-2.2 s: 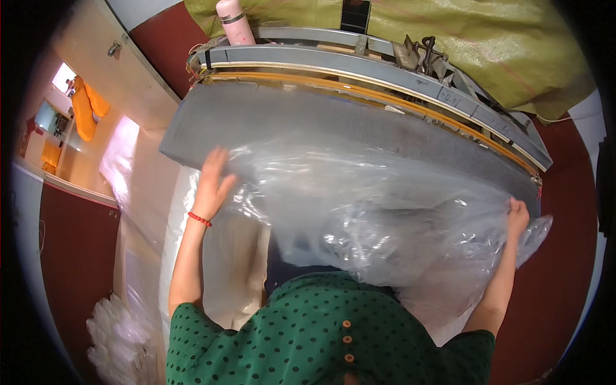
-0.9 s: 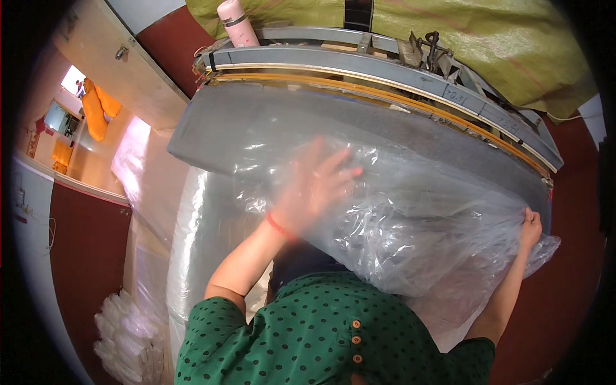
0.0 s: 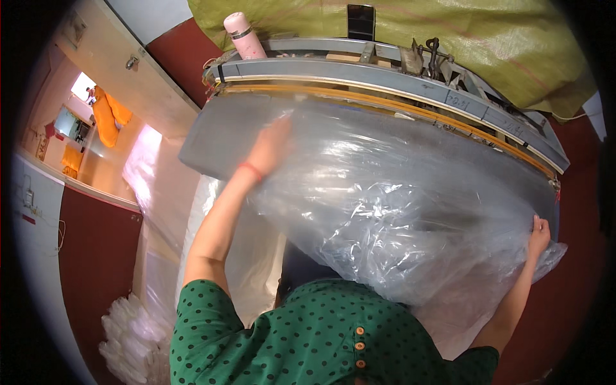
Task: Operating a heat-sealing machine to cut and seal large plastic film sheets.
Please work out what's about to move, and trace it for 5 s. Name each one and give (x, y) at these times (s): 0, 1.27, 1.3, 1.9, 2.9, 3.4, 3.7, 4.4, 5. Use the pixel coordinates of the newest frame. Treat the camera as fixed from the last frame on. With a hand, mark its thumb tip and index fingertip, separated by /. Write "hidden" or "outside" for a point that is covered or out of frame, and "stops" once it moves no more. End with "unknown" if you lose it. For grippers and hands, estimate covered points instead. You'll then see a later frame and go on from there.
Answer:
clear plastic film sheet: (390, 207) (394, 192) (394, 192) (421, 215) hidden hidden hidden hidden hidden
clear plastic film sheet: (250, 265) (250, 265) (250, 265) (250, 265) (250, 265) (227, 238) (222, 247) (246, 236) (288, 259)
left hand: (295, 145)/(291, 124) (248, 88)/(251, 91) (246, 89)/(249, 90) (242, 176)/(243, 171) (272, 210)/(274, 207) (202, 211)/(202, 210) (194, 231)/(194, 231) (325, 268)/(324, 260) (329, 209)/(330, 205)
right hand: (539, 215)/(538, 225) (534, 163)/(536, 168) (535, 164)/(537, 169) (530, 293)/(529, 295) (522, 366)/(522, 367) (550, 297)/(552, 297) (526, 223)/(528, 215) (337, 237)/(337, 234) (366, 215)/(366, 208)

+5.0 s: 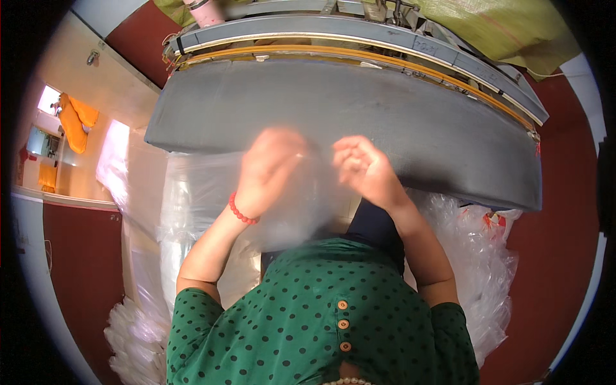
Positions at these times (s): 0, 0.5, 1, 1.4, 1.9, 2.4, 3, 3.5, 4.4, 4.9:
clear plastic film sheet: (260, 212) (341, 207) (363, 117) (418, 93) (396, 109) (212, 207) (179, 234) (84, 227) (455, 191) (483, 185)
left hand: (300, 157)/(300, 153) (280, 233)/(284, 226) (142, 68)/(138, 71) (193, 88)/(179, 84) (166, 75)/(156, 71) (167, 267)/(160, 272) (168, 321)/(171, 320) (187, 128)/(187, 125) (354, 105)/(355, 101) (355, 106)/(354, 98)
right hand: (340, 160)/(339, 153) (540, 226)/(539, 222) (522, 193)/(522, 196) (550, 144)/(553, 129) (512, 160)/(524, 156) (511, 106)/(518, 99) (467, 82)/(470, 69) (213, 204)/(202, 172) (523, 209)/(518, 215) (527, 207)/(527, 214)

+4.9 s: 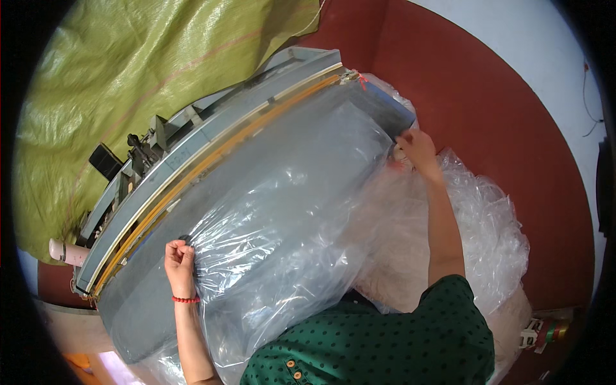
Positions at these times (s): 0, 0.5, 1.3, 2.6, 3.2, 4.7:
clear plastic film sheet: (294, 231) (275, 242) (209, 305) (229, 288) (230, 242) (180, 330)
left hand: (190, 248)/(184, 244) (192, 291)/(190, 273) (142, 337)/(126, 328) (122, 311)/(122, 310) (103, 278)/(105, 282) (125, 308)/(100, 293)
right hand: (399, 139)/(406, 142) (350, 108)/(359, 106) (360, 94)/(367, 95) (405, 87)/(402, 85) (339, 78)/(344, 81) (145, 277)/(153, 273)

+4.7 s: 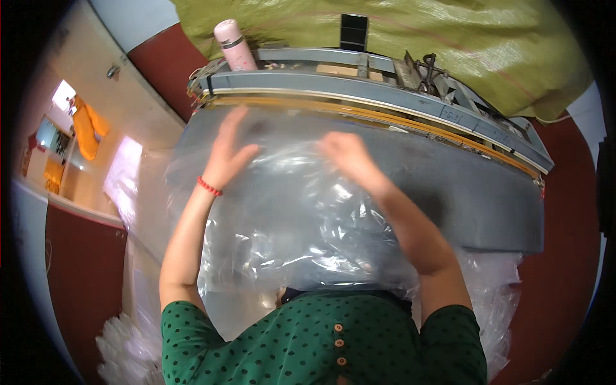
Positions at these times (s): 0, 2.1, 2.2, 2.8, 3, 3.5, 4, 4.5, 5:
clear plastic film sheet: (294, 217) (337, 214) (338, 214) (341, 212) (340, 214) (346, 226) (386, 201) (393, 195) (373, 205)
left hand: (256, 146)/(245, 109) (253, 156)/(246, 138) (255, 149)/(247, 133) (248, 120)/(247, 122) (256, 133)/(252, 130) (263, 142)/(259, 135) (232, 103)/(234, 110) (230, 102)/(231, 108) (239, 116)/(240, 115)
right hand: (318, 147)/(324, 152) (537, 221)/(537, 225) (537, 221)/(536, 224) (537, 220)/(536, 224) (538, 221)/(536, 225) (552, 244)/(552, 241) (532, 177)/(531, 179) (531, 173)/(531, 174) (544, 190)/(544, 190)

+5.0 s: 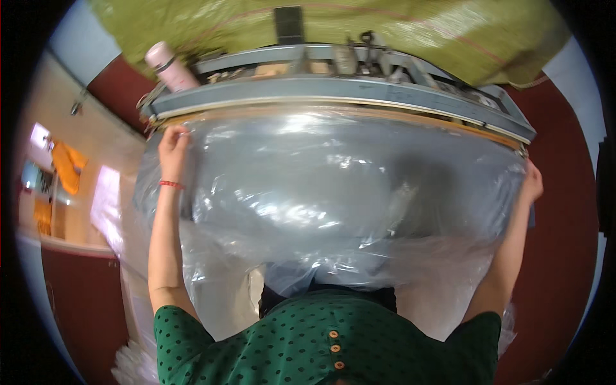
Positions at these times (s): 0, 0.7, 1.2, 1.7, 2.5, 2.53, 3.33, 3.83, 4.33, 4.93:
clear plastic film sheet: (332, 207) (278, 227) (323, 241) (380, 239) (401, 230) (402, 230) (360, 204) (363, 202) (376, 224) (326, 257)
left hand: (187, 134)/(187, 132) (154, 225)/(154, 217) (127, 145)/(125, 149) (179, 130)/(172, 121) (423, 177)/(418, 166) (422, 172)/(418, 163) (270, 105)/(270, 112) (246, 112)/(253, 111) (334, 135)/(332, 138) (298, 161)/(280, 170)
right hand: (530, 165)/(530, 165) (306, 149)/(309, 149) (538, 199)/(538, 202) (527, 192)/(529, 197) (537, 202)/(536, 202) (539, 205)/(538, 204) (459, 125)/(460, 129) (467, 131)/(469, 133) (508, 151)/(514, 145) (302, 164)/(295, 170)

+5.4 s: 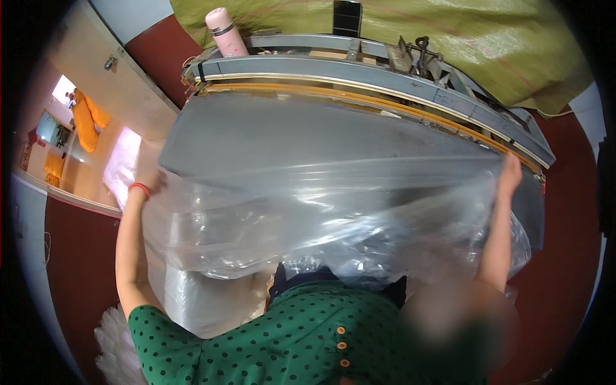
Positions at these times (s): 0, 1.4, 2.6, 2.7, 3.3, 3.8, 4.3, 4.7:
clear plastic film sheet: (327, 217) (427, 224) (360, 205) (357, 205) (369, 212) (386, 189) (400, 184) (423, 189)
left hand: (158, 187)/(163, 182) (517, 248)/(517, 242) (259, 145)/(259, 122) (288, 139)/(289, 119) (301, 115)/(298, 111) (234, 89)/(234, 96) (225, 89)/(230, 91) (224, 85)/(225, 85)
right hand: (511, 155)/(508, 153) (543, 210)/(540, 215) (541, 211)/(540, 214) (542, 213)/(540, 215) (565, 239)/(565, 235) (521, 158)/(520, 160) (530, 168)/(528, 168) (527, 182)/(523, 187)

